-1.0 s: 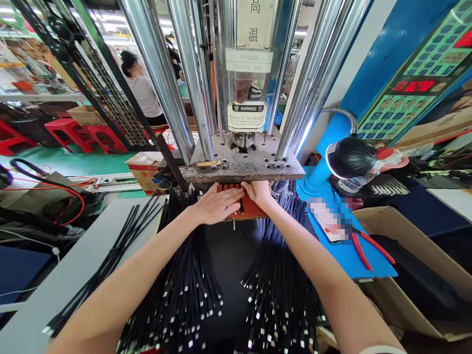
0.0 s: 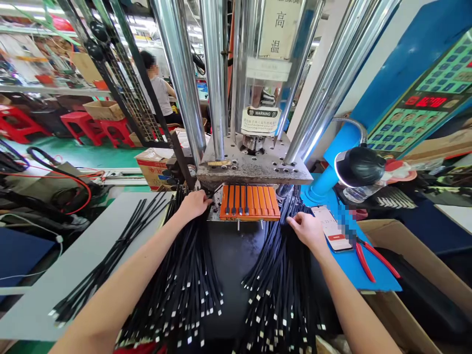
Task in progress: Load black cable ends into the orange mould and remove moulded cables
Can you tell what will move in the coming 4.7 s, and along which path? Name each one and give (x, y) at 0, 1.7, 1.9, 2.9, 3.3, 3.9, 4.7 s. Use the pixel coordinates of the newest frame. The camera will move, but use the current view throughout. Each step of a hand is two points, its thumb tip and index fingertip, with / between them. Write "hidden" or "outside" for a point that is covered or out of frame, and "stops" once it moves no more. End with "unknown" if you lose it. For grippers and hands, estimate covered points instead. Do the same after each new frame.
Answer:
pair of black cables: hidden (272, 184) (264, 205) (257, 204) (256, 195) (257, 203) (257, 203)
left hand: (210, 200)/(205, 202) (286, 185)/(285, 177) (260, 204)/(259, 203) (259, 189)/(258, 185) (261, 181)/(259, 176) (231, 186)/(230, 186) (247, 205)/(238, 210)
right hand: (287, 218)/(292, 226) (260, 191)/(265, 198) (256, 187)/(260, 194) (263, 183)/(260, 183) (243, 218)/(241, 208) (270, 201)/(271, 203) (263, 237)/(259, 239)

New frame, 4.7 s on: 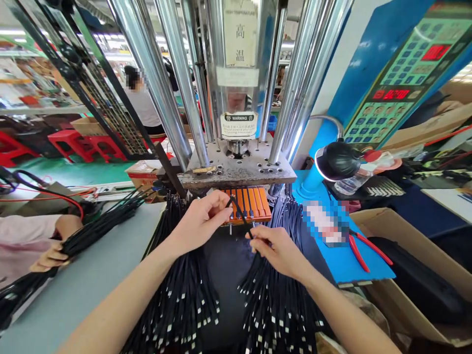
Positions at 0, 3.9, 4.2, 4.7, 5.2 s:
pair of black cables: (240, 213) (260, 212) stops
left hand: (232, 210)/(224, 215) (159, 279)/(167, 272) (219, 239)/(223, 224) (205, 224)/(203, 215) (177, 209)/(178, 210)
right hand: (253, 239)/(249, 242) (364, 270)/(369, 268) (320, 250)/(320, 247) (281, 221)/(290, 228) (290, 215)/(290, 215)

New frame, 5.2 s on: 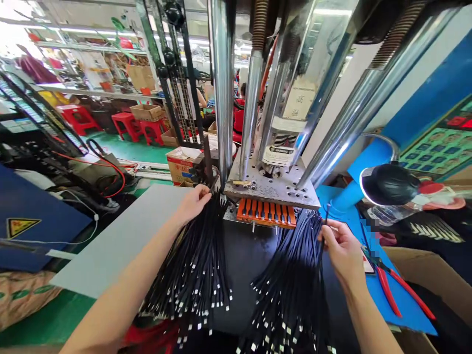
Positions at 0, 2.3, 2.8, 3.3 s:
pair of black cables: (209, 231) (215, 244) stops
left hand: (211, 195)/(210, 196) (178, 211)/(173, 206) (177, 213)/(177, 209) (203, 215)/(203, 214)

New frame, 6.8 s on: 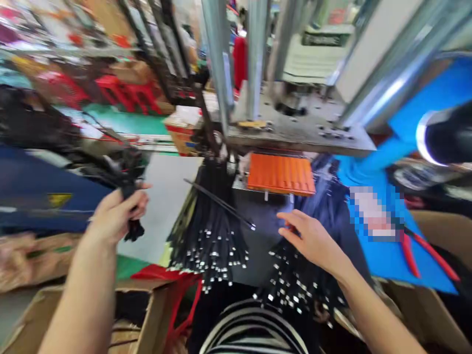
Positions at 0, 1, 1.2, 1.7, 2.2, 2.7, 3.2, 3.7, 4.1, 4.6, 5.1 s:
pair of black cables: (220, 203) (239, 164) (245, 172) (250, 164) (253, 163) (265, 162) stops
pair of black cables: hidden hidden hidden hidden hidden hidden (334, 168) (303, 159) (311, 138) (275, 177) (270, 169)
left hand: (156, 190)/(163, 191) (243, 181)/(246, 180) (248, 182)/(253, 183) (252, 189)/(260, 172) (257, 150)/(254, 145) (233, 168)/(232, 171) (300, 153)/(293, 169) (334, 110)/(298, 134) (301, 146)/(295, 131) (265, 196)/(273, 180) (278, 142)/(276, 146)
right hand: (281, 225)/(275, 215) (252, 152)/(253, 158) (252, 152)/(253, 158) (260, 156)/(259, 156) (263, 159)/(267, 162) (321, 193)/(324, 202) (289, 187)/(285, 192) (259, 207)/(256, 209) (271, 160)/(277, 170) (272, 161)/(268, 161) (271, 161)/(272, 163)

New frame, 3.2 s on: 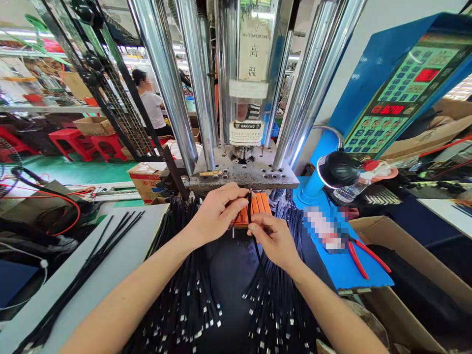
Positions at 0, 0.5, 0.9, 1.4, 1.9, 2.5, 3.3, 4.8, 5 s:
pair of black cables: (250, 216) (229, 214) (247, 191) (240, 217) (236, 210) stops
left hand: (247, 199)/(247, 210) (255, 174)/(240, 188) (246, 194)/(242, 183) (237, 235)/(243, 218) (243, 184)/(243, 186) (207, 230)/(201, 229) (255, 200)/(256, 207) unknown
right hand: (249, 226)/(248, 229) (229, 249)/(226, 252) (239, 200)/(244, 208) (241, 200)/(237, 200) (240, 200)/(241, 202) (283, 223)/(290, 229) (253, 214)/(250, 221) (251, 199)/(251, 201) (245, 202)/(244, 202)

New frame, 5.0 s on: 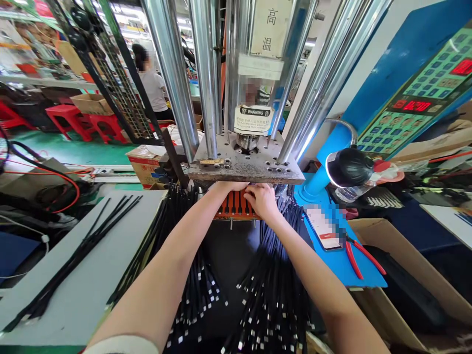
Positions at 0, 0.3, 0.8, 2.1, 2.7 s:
pair of black cables: (244, 203) (243, 194) (253, 194) stops
pair of black cables: hidden hidden hidden (281, 177) (269, 213)
right hand: (244, 194)/(243, 195) (229, 214)/(228, 214) (238, 213)/(238, 209) (259, 212)/(269, 220) (263, 191)/(266, 198)

